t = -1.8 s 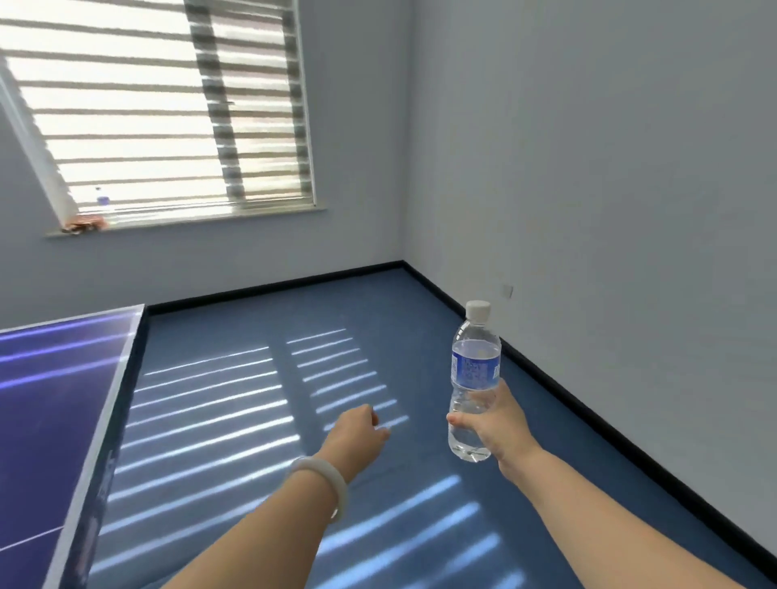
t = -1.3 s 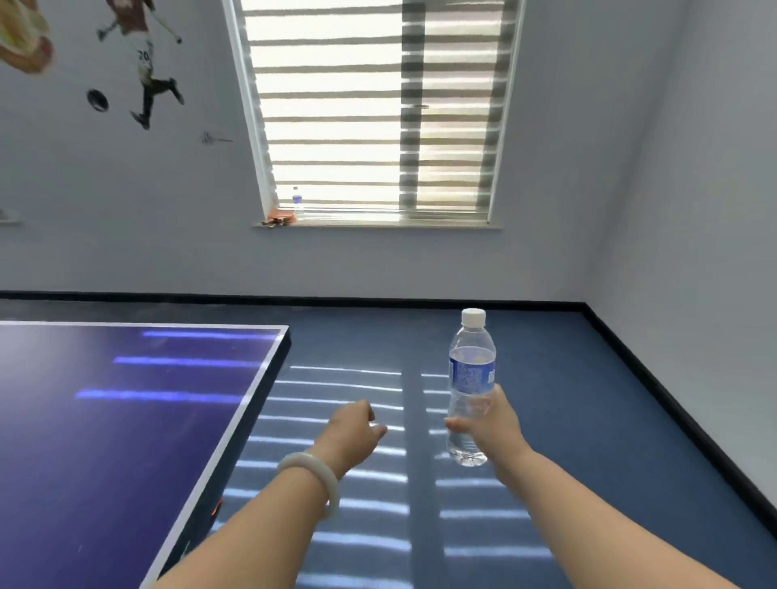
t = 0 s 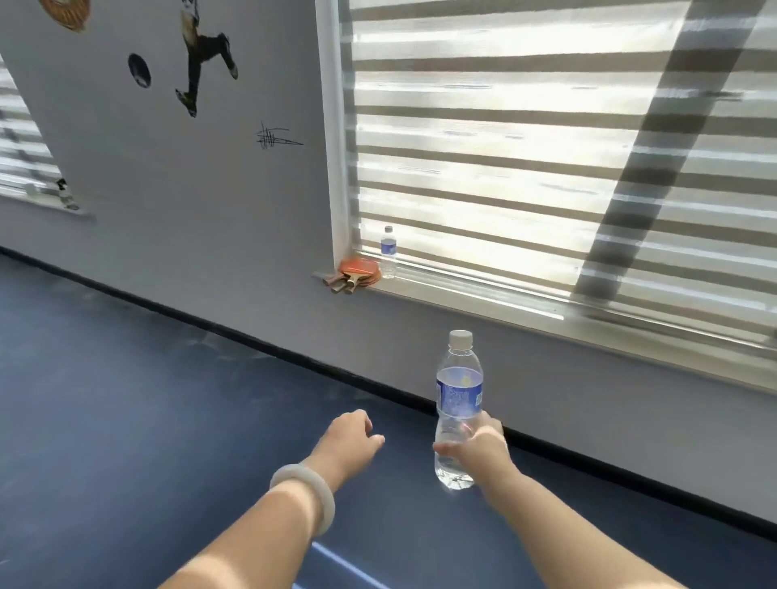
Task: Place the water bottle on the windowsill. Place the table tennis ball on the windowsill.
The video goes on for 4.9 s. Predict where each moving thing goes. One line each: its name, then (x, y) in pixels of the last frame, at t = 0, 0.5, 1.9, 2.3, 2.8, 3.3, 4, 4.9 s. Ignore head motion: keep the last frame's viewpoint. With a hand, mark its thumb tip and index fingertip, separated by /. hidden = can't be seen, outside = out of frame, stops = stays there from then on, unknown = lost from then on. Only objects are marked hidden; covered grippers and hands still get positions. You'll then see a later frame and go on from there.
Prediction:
clear water bottle with blue label: (459, 409) (429, 291) (406, 260) (408, 270) (405, 265) (405, 265) hidden hidden
left hand: (379, 435)/(368, 433) (383, 300)/(376, 301) (380, 269)/(376, 270) (385, 272)/(381, 275) (382, 274)/(377, 277) (379, 270)/(374, 272) (285, 229)/(276, 233) (108, 201)/(97, 204)
right hand: (432, 446)/(453, 422) (416, 310)/(424, 297) (395, 267)/(408, 261) (399, 276)/(412, 273) (397, 271)/(407, 270) (396, 279)/(405, 283) (302, 227)/(303, 225) (132, 199)/(136, 196)

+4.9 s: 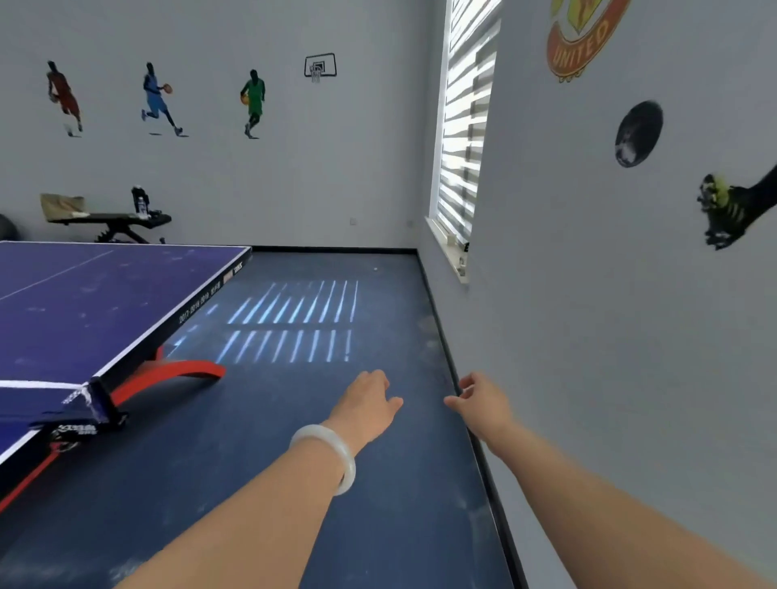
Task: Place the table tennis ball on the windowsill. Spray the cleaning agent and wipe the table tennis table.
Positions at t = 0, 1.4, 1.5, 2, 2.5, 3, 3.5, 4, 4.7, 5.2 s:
clear spray bottle with black trigger: (464, 259) (464, 259) (464, 259) (464, 259) (464, 259) (464, 259) (463, 256) (427, 241) (341, 238) (274, 263)
gray cleaning cloth: hidden (463, 274) (463, 274) (463, 274) (463, 274) (469, 273) (473, 274) (441, 251) (361, 244) (284, 263)
left hand: (397, 394)/(384, 385) (408, 238)/(402, 239) (411, 236)/(406, 236) (428, 236)/(426, 237) (442, 248)/(442, 250) (461, 259)/(462, 255) (466, 256)/(466, 256) (430, 241)/(429, 240) (343, 237)/(342, 236) (271, 259)/(273, 259)
right hand: (446, 398)/(460, 389) (426, 248)/(432, 249) (429, 245)/(434, 245) (441, 246)/(446, 246) (454, 257)/(460, 261) (463, 268)/(476, 270) (467, 271)/(475, 270) (444, 248)/(442, 250) (359, 239)/(362, 238) (279, 253)/(282, 253)

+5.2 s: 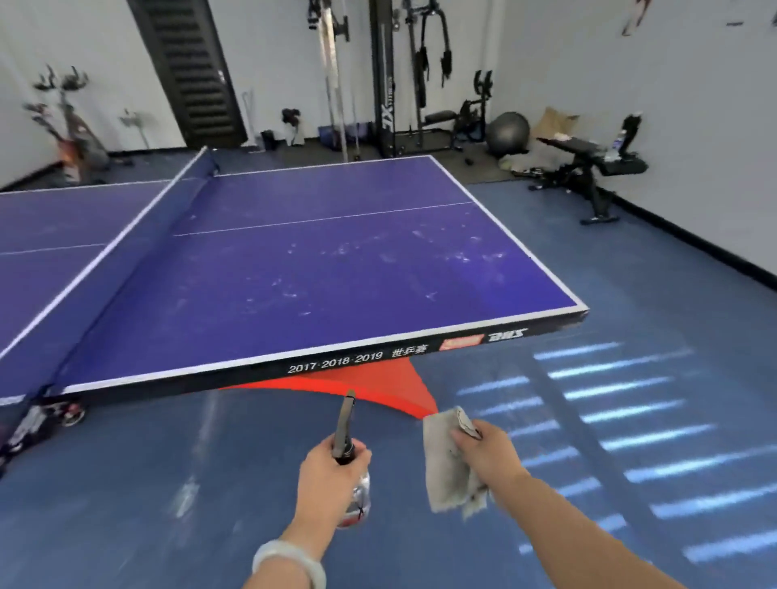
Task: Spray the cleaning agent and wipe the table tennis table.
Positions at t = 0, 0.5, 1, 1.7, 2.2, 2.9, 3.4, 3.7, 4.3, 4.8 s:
clear spray bottle with black trigger: (348, 474) (215, 436) (79, 447) (13, 464) (16, 474) (14, 488) outside (10, 479) (17, 463) (31, 448)
gray cleaning cloth: (453, 461) (287, 377) (147, 391) (73, 413) (68, 413) (65, 413) (62, 411) (57, 409) (62, 403) (76, 393)
left hand: (362, 455)/(360, 462) (213, 393)/(221, 415) (79, 409)/(72, 422) (10, 433)/(5, 427) (14, 442)/(17, 430) (19, 456)/(25, 444) outside (14, 448)/(17, 438) (25, 431)/(24, 419) (35, 421)/(34, 411)
right hand: (455, 434)/(459, 445) (278, 348)/(276, 357) (122, 366)/(127, 374) (57, 389)/(50, 395) (52, 395)/(35, 399) (48, 399)/(30, 400) (45, 393)/(28, 395) (43, 390)/(24, 390) (51, 384)/(31, 384) (63, 374)/(46, 374)

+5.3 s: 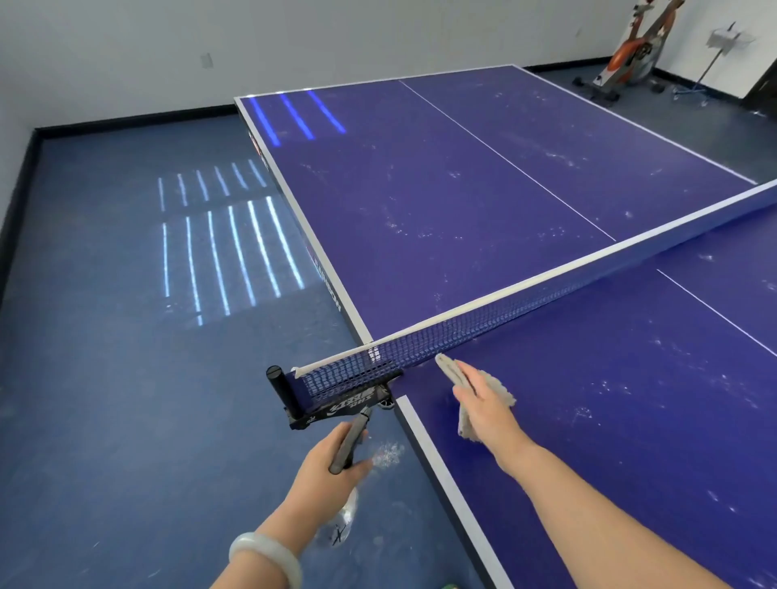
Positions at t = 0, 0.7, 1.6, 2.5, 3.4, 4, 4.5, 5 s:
clear spray bottle with black trigger: (344, 486) (347, 489) (355, 489) (368, 457) (440, 369) (433, 368) stops
gray cleaning cloth: (476, 395) (506, 387) (436, 403) (451, 410) (549, 459) (538, 480) (547, 489) (574, 426)
left hand: (369, 461)/(369, 441) (365, 470)/(365, 448) (376, 471)/(378, 443) (396, 436)/(391, 417) (467, 364)/(458, 332) (448, 441)/(435, 423) (496, 409)/(484, 376) (493, 411)/(478, 384)
right hand: (453, 381)/(447, 361) (483, 377)/(493, 350) (405, 414)/(410, 376) (427, 403)/(433, 372) (519, 456)/(526, 418) (511, 478)/(513, 440) (520, 477)/(535, 450) (555, 418)/(564, 390)

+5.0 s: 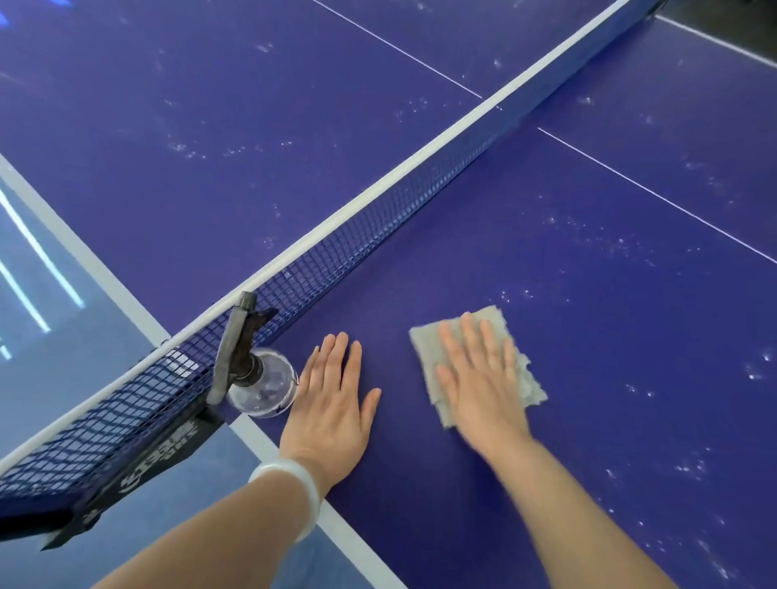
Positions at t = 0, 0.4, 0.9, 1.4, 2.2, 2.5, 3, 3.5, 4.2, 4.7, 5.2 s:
gray cleaning cloth: (476, 366) (457, 363) (491, 349) (509, 304) (541, 426) (472, 447) (438, 495) (518, 566) (460, 538) outside outside
left hand: (371, 387)/(349, 351) (371, 387)/(349, 350) (372, 388)/(350, 348) (371, 390)/(349, 349) (371, 385)/(349, 352) (370, 389)/(348, 349) (369, 388)/(348, 346) (370, 388)/(347, 346) (370, 389)/(349, 346) (461, 426)/(450, 369) (528, 462)/(495, 403)
right hand: (452, 363)/(457, 322) (423, 360)/(435, 322) (461, 336)/(471, 303) (477, 290)/(496, 261) (509, 411)/(526, 376) (435, 426)/(466, 391) (398, 475)/(429, 432) (497, 513)/(555, 523) (415, 525)/(453, 481) outside outside

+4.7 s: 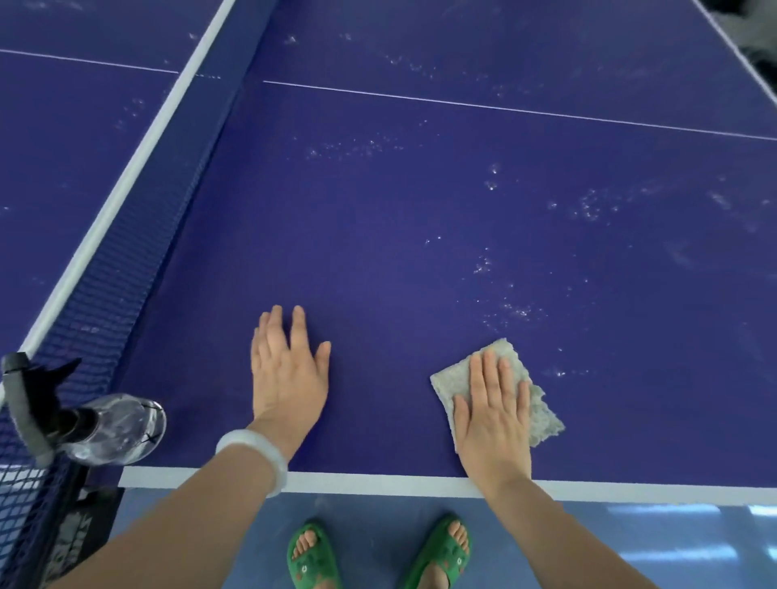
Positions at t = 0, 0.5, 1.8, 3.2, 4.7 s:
gray cleaning cloth: (495, 397) (611, 381) (483, 293) (543, 257) (613, 447)
left hand: (320, 342)/(288, 308) (383, 333)/(341, 311) (388, 326)/(341, 307) (384, 330)/(340, 312) (492, 335)/(465, 302)
right hand: (465, 393)/(484, 357) (585, 361)/(610, 339) (465, 303)/(466, 268) (521, 251)/(531, 227) (581, 447)/(593, 407)

